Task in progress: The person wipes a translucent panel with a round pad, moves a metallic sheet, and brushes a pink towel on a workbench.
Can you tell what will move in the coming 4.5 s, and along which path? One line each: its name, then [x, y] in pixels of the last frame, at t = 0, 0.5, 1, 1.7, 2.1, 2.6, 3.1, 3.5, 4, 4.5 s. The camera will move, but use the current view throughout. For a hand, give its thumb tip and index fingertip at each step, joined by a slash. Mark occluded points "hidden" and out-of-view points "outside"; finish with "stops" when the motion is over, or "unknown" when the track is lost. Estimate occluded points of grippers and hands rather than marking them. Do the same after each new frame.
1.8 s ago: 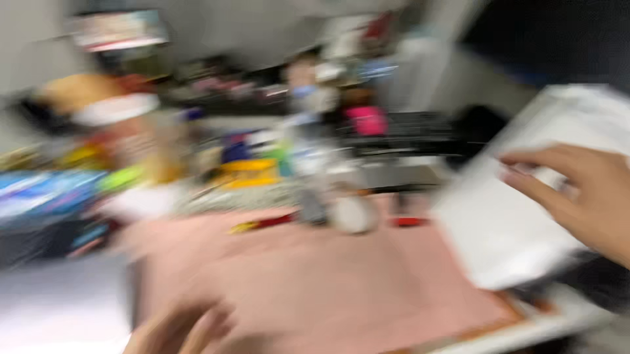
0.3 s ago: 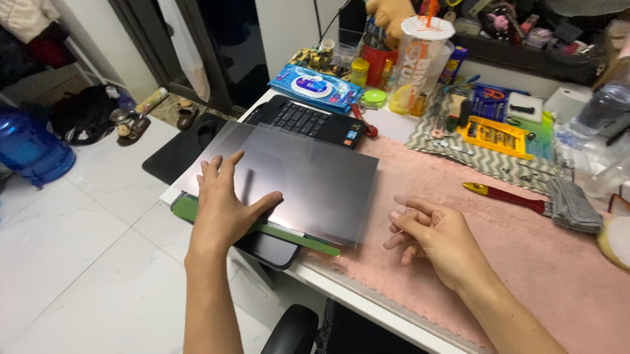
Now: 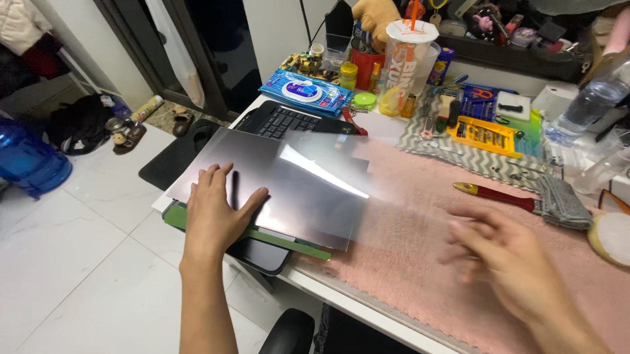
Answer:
translucent plastic sheet: [379, 211] [443, 253] [491, 284] [504, 296] [494, 298] [483, 296] [517, 293] stops
metallic screen panel with green strip: [268, 189] [273, 191] [268, 188] [266, 177] [269, 167] [285, 161] [338, 145] stops
small clear spray bottle: hidden [604, 172] [604, 172] [604, 172] [604, 172] [604, 172] [604, 172] outside [489, 238] [465, 248]
left hand: [270, 190]/[230, 164] [275, 193]/[232, 170] [269, 194]/[227, 169] [272, 182]/[222, 165] [274, 165]/[226, 163] [292, 165]/[263, 140] [384, 251]/[393, 233] [390, 270]/[406, 241] [390, 215]/[397, 210] [357, 204]/[370, 195]

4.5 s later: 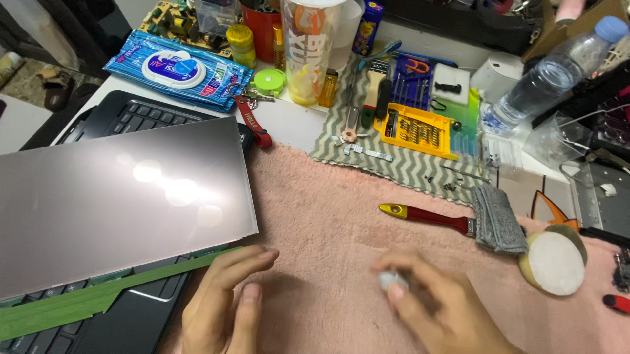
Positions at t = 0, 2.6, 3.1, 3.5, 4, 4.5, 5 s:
small clear spray bottle: [399, 290] [577, 179] stops
red and yellow handled brush: [435, 218] [435, 218] [422, 204] [579, 139] outside [616, 280] [617, 249]
round white pad: [553, 264] [553, 264] [553, 264] [553, 264] [553, 264] [547, 253] [554, 240]
folded gray cloth: [497, 219] [497, 219] [497, 219] [529, 228] [497, 220] stops
right hand: [393, 286]/[373, 273] outside [442, 214]/[422, 194] [573, 144]/[567, 125] outside [533, 284]/[533, 224] [552, 253]/[556, 211]

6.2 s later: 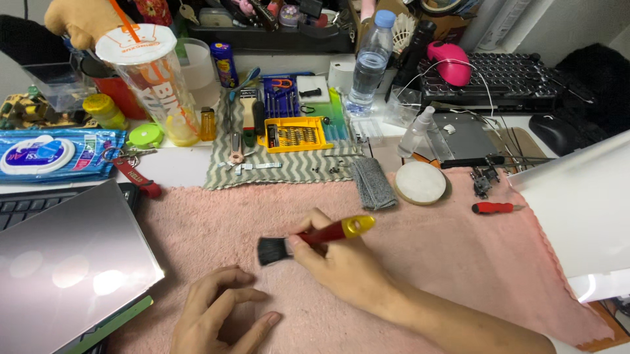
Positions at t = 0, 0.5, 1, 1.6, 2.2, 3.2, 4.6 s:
red and yellow handled brush: [317, 237] [428, 227] [523, 207] [379, 237] [441, 246] [315, 286] [366, 293]
left hand: [278, 313]/[264, 298] [276, 310]/[263, 296] [276, 310]/[261, 295] [279, 318]/[246, 261] [277, 319]/[241, 260] [243, 298]/[254, 267] outside/[283, 280]
right hand: [293, 242]/[294, 242] [399, 232]/[403, 234] [494, 214]/[486, 218] [341, 243]/[337, 243] [409, 250]/[407, 255] [290, 293]/[290, 297] [340, 301]/[336, 304]

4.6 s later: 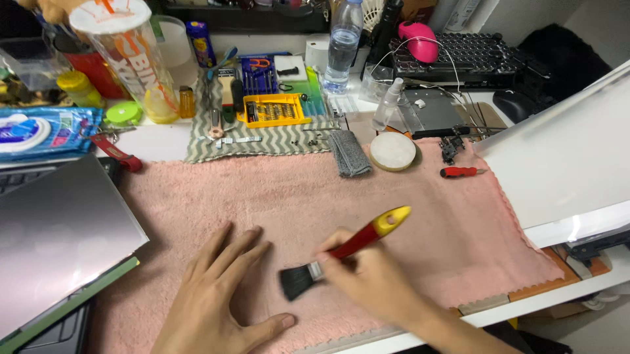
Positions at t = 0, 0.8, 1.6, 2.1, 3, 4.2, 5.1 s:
red and yellow handled brush: [346, 249] [398, 241] [517, 223] [433, 211] [296, 153] [305, 171] [296, 195]
left hand: [292, 326]/[269, 242] [285, 327]/[268, 248] [269, 294]/[253, 232] [259, 291]/[243, 235] [259, 271]/[248, 257] [258, 274]/[231, 225] [253, 276]/[240, 226]
right hand: [323, 258]/[319, 261] [365, 247]/[358, 249] [490, 238]/[486, 239] [378, 231]/[382, 225] [266, 177]/[269, 186] [273, 194]/[274, 198] [269, 220]/[277, 230]

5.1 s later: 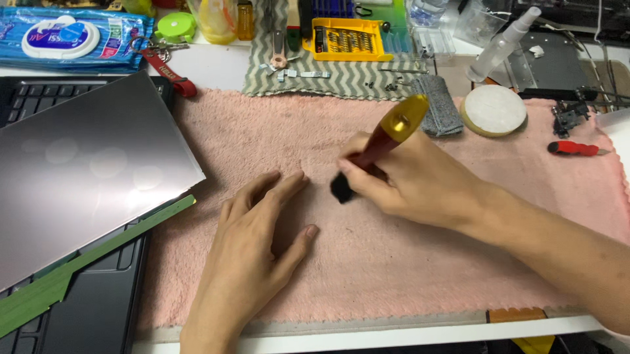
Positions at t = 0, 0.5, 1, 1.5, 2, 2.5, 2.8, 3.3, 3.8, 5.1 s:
red and yellow handled brush: [374, 149] [379, 174] [390, 191] [401, 213] [425, 220] [405, 202] [380, 211] [381, 159] [388, 137] [434, 140]
left hand: [312, 232]/[303, 176] [275, 236]/[306, 182] [280, 233]/[311, 189] [285, 230]/[312, 191] [283, 230]/[311, 192] [279, 233]/[311, 193] [278, 233]/[311, 192] [314, 234]/[311, 192] [318, 237]/[309, 190] [314, 233]/[306, 188]
right hand: [339, 175]/[343, 187] [340, 198]/[335, 198] [347, 214]/[346, 214] [362, 237]/[369, 245] [386, 237]/[386, 244] [375, 218]/[377, 227] [356, 231]/[354, 234] [349, 180]/[338, 182] [352, 152]/[349, 167] [405, 152]/[429, 178]

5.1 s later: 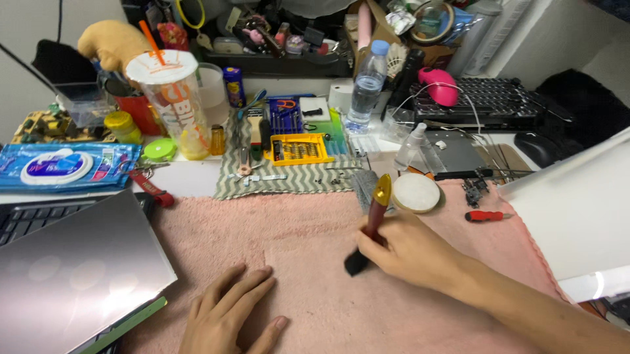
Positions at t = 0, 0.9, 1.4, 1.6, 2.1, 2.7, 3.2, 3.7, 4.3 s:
red and yellow handled brush: [372, 224] [374, 282] [384, 302] [394, 275] [402, 290] [410, 279] [404, 269] [392, 249] [378, 238]
right hand: [352, 237]/[375, 257] [352, 298]/[364, 305] [366, 321]/[381, 329] [367, 292]/[360, 290] [373, 308]/[371, 311] [376, 308]/[372, 315] [370, 290]/[371, 297] [361, 269]/[361, 278] [358, 253]/[358, 267]

